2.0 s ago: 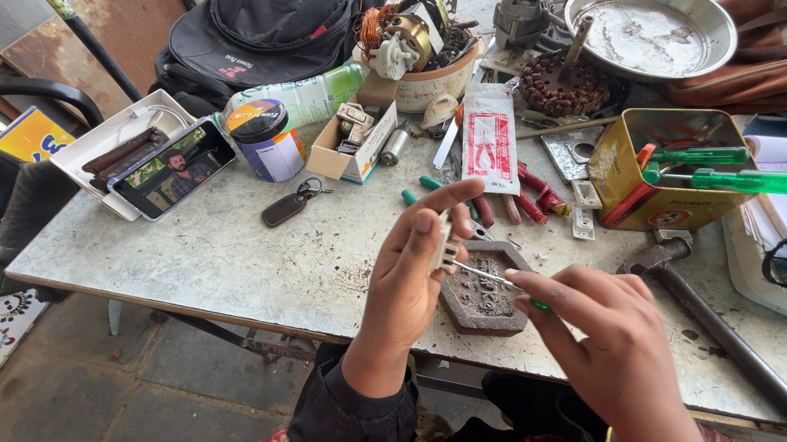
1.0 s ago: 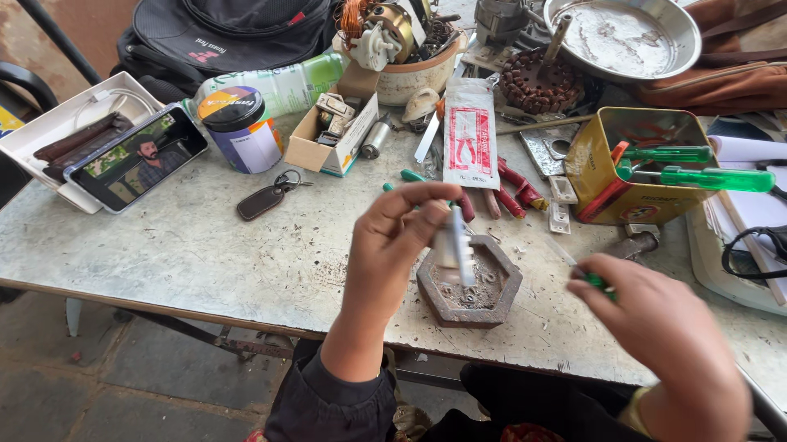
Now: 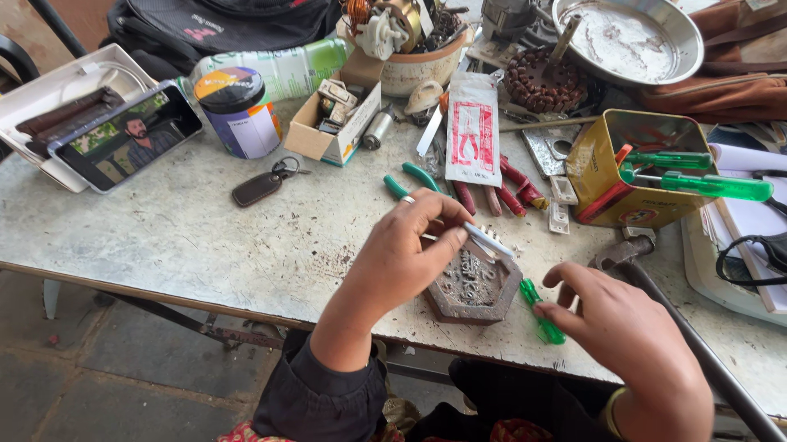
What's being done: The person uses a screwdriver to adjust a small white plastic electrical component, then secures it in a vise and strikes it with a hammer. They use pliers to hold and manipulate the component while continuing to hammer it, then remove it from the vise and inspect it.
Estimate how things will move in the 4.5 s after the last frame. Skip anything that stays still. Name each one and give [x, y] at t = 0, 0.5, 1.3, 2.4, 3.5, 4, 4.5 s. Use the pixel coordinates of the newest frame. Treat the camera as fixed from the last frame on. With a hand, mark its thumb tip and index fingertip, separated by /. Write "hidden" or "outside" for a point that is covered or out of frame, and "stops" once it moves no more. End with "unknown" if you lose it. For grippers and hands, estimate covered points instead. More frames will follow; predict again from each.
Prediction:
small white plastic electrical switch: [487, 241] [473, 219] [482, 227] hidden [513, 227] stops
green-handled screwdriver: [536, 304] [578, 297] stops
teal-handled needle-nose pliers: [414, 184] [414, 184] [414, 184] [440, 217] [414, 226] stops
left hand: [463, 232]/[463, 222] [449, 215]/[445, 205] [455, 230]/[451, 221] [416, 224]/[411, 210] [412, 250]/[399, 227] stops
right hand: [533, 303]/[554, 283] [503, 278]/[496, 264] [489, 258]/[523, 221] [444, 289]/[429, 263] [518, 244]/[519, 209] [526, 241]/[522, 212] [520, 246]/[512, 216]

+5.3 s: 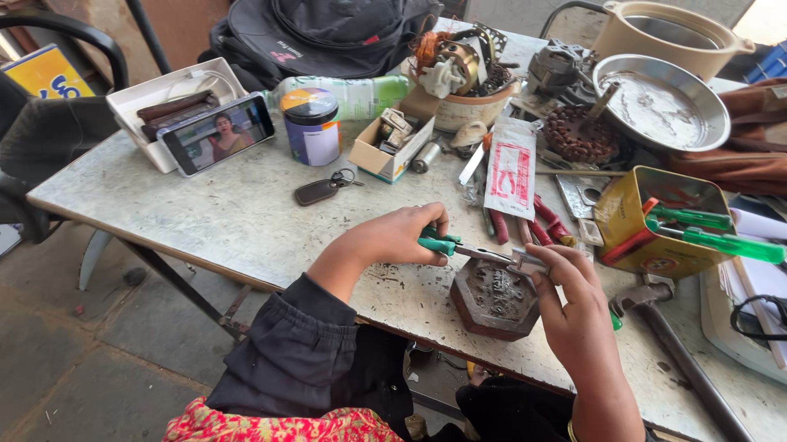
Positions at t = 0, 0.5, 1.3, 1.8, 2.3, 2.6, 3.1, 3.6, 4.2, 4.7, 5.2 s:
small white plastic electrical switch: [528, 262] [505, 268] [507, 273] [511, 285] [514, 282] [516, 281] [519, 279] [523, 277] [517, 280] stops
teal-handled needle-nose pliers: [453, 247] [431, 258] [432, 269] [442, 272] [445, 267] [445, 268] [447, 268] [450, 269] [444, 271] [445, 259] [447, 258]
claw hammer: [682, 362] [682, 362] [718, 352] [749, 353] [626, 330] outside [726, 328] [586, 330] [601, 336] [599, 353] [634, 330]
left hand: [443, 265]/[437, 234] [423, 258]/[431, 241] [412, 267]/[423, 245] [406, 265]/[411, 257] [409, 261]/[413, 255] [409, 258]/[416, 255] [408, 259]/[414, 257] [411, 259]/[418, 258] [408, 259]/[417, 256] [419, 237]/[451, 223] [423, 238]/[457, 222]
right hand: [533, 275]/[529, 248] [550, 304]/[570, 265] [716, 392]/[735, 350] [660, 374]/[723, 321] [617, 357]/[641, 311] [712, 370]/[758, 325] [636, 353]/[676, 299] [599, 349]/[616, 287] [579, 362]/[612, 306] [596, 402]/[631, 342] [611, 378]/[638, 318]

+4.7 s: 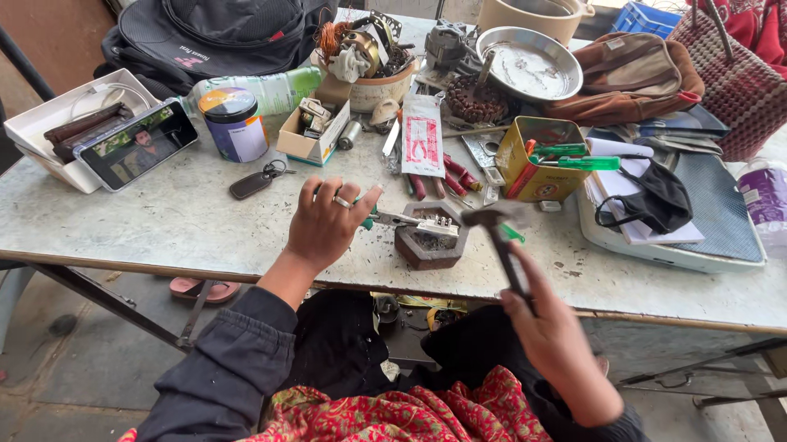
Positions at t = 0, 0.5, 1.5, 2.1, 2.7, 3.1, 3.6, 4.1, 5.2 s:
claw hammer: [510, 264] [527, 237] [539, 276] [540, 277] [526, 279] [479, 268] [474, 270] [505, 251] [475, 256]
right hand: [515, 301]/[531, 249] [520, 278]/[531, 229] [529, 297]/[542, 274] [529, 292]/[542, 270] [521, 303]/[537, 266] [490, 297]/[496, 242] [479, 291]/[479, 241] [512, 287]/[514, 241] [476, 277]/[479, 228]

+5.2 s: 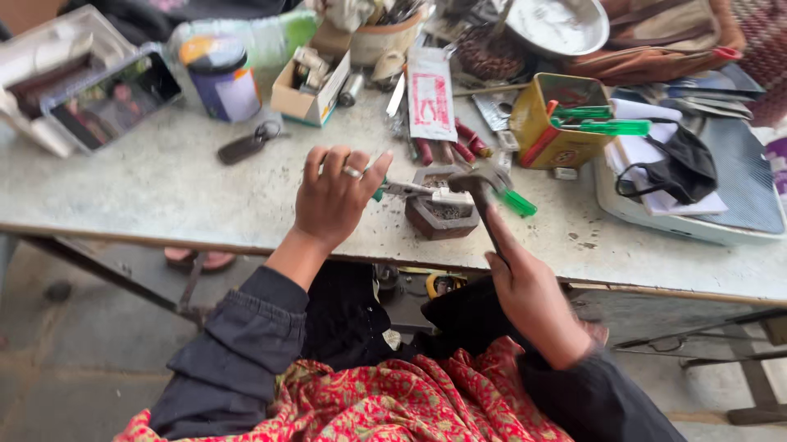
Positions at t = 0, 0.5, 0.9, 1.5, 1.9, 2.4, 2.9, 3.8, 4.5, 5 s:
small white plastic electrical switch: [451, 198] [449, 207] [445, 206] [453, 202] [445, 203] [454, 202] [452, 209] [454, 208] [448, 210] [457, 213]
claw hammer: [494, 230] [500, 238] [494, 232] [689, 203] [553, 236] [564, 217] [587, 252] stops
right hand: [490, 251]/[497, 197] [510, 272]/[515, 229] [510, 265]/[512, 216] [559, 259]/[572, 208] [543, 261]/[564, 218] [553, 231]/[560, 201] [453, 220]/[457, 192] [457, 220]/[459, 193] [452, 221]/[455, 193] [450, 221]/[454, 193]

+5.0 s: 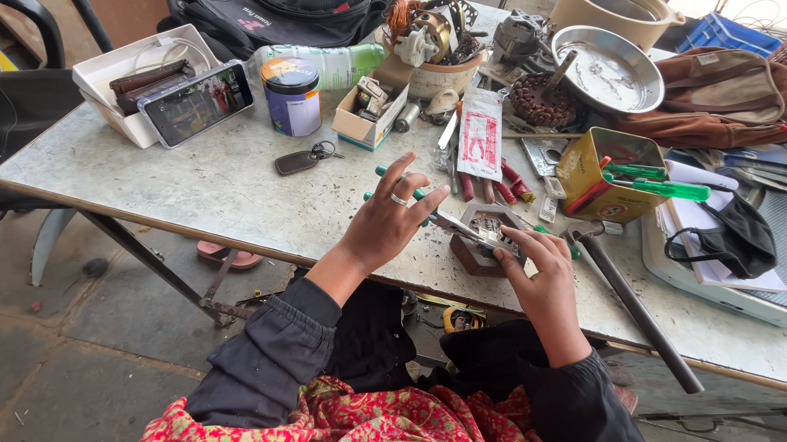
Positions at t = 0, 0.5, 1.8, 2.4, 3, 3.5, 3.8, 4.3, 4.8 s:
small white plastic electrical switch: [505, 247] [495, 244] [498, 244] [497, 240] [500, 239] [503, 236] [500, 237] [504, 236] [507, 228]
claw hammer: [630, 303] [630, 303] [630, 303] [621, 279] [744, 296] [625, 273] outside [712, 295] [574, 262]
left hand: [420, 208]/[448, 190] [419, 207]/[451, 185] [429, 198]/[450, 183] [422, 195]/[442, 182] [427, 192]/[449, 179] [432, 191]/[452, 177] [435, 192]/[450, 179] [432, 193]/[453, 180] [432, 184]/[457, 172]
right hand: [497, 254]/[504, 227] [495, 253]/[504, 228] [514, 272]/[537, 235] [626, 299]/[636, 278] [639, 316]/[686, 282] [608, 330]/[616, 302] [623, 327]/[617, 310] [610, 299]/[631, 248] [603, 308]/[610, 285]

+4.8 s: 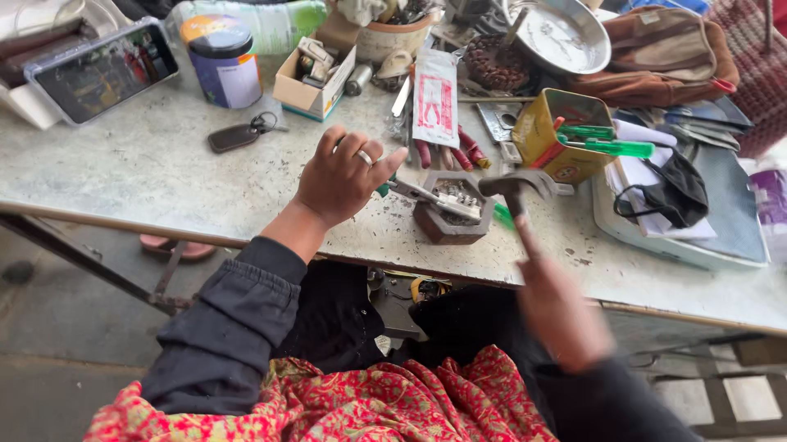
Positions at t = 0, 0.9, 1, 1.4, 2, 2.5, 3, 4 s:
claw hammer: [525, 233] [526, 217] [657, 208] [736, 270] [505, 248] [506, 241] [572, 232] [553, 239]
left hand: [379, 164]/[404, 150] [375, 165]/[401, 153] [373, 171]/[398, 156] [378, 176]/[401, 162] [378, 173]/[399, 162] [376, 170]/[392, 158] [372, 171]/[394, 159] [370, 180]/[385, 168]
right hand: [554, 275]/[559, 252] [536, 277]/[539, 234] [566, 267]/[575, 230] [581, 285]/[576, 264] [541, 292]/[545, 263] [526, 291]/[530, 245] [556, 273]/[570, 222] [559, 255]/[568, 230]

